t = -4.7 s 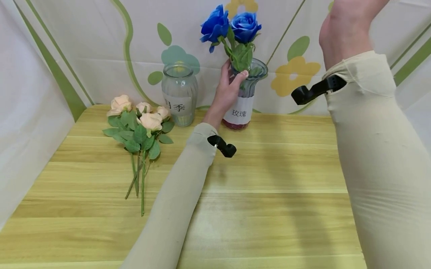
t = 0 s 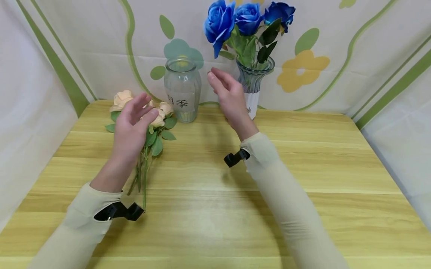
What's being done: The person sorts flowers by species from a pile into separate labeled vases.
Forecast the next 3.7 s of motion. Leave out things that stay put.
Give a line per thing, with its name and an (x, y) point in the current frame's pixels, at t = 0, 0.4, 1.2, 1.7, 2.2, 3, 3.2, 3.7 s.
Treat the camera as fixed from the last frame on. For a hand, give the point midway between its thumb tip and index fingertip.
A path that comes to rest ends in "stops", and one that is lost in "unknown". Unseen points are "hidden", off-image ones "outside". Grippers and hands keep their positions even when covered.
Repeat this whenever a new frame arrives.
open peach rose: (150, 139) (150, 139) (150, 139) (150, 139) (146, 140) (141, 131) (140, 129) hidden
left hand: (149, 99) (135, 107) (140, 128) (148, 141) (148, 142) (137, 130) (135, 126) unknown
right hand: (210, 69) (199, 59) (191, 57) stops

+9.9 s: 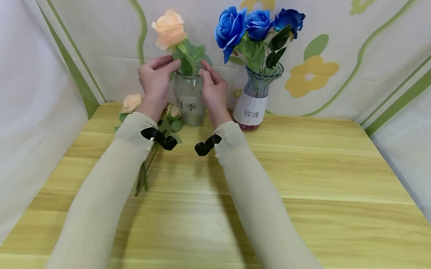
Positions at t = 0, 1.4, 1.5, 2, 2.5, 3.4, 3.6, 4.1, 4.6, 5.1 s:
half-open peach rose: (169, 129) (169, 129) (169, 129) (169, 129) (169, 129) (169, 129) (169, 129) (168, 130) (166, 128) (158, 116)
left hand: (175, 56) (127, 80) (128, 83) (136, 100) (156, 120) (167, 131) (167, 131) (168, 132) (165, 128) (159, 114)

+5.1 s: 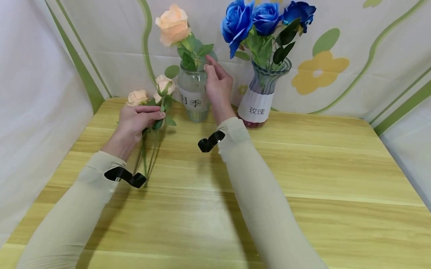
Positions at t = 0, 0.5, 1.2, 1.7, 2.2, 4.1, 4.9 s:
half-open peach rose: (161, 113) (161, 105) (157, 92) (148, 77) (143, 51) hidden (180, 39)
left hand: (163, 110) (161, 100) (157, 87) (148, 68) (138, 35) unknown

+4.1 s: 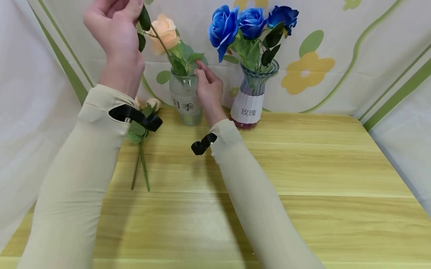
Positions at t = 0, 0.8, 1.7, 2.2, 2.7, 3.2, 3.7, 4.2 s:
half-open peach rose: hidden (168, 45) (178, 49) (180, 51) (184, 53) stops

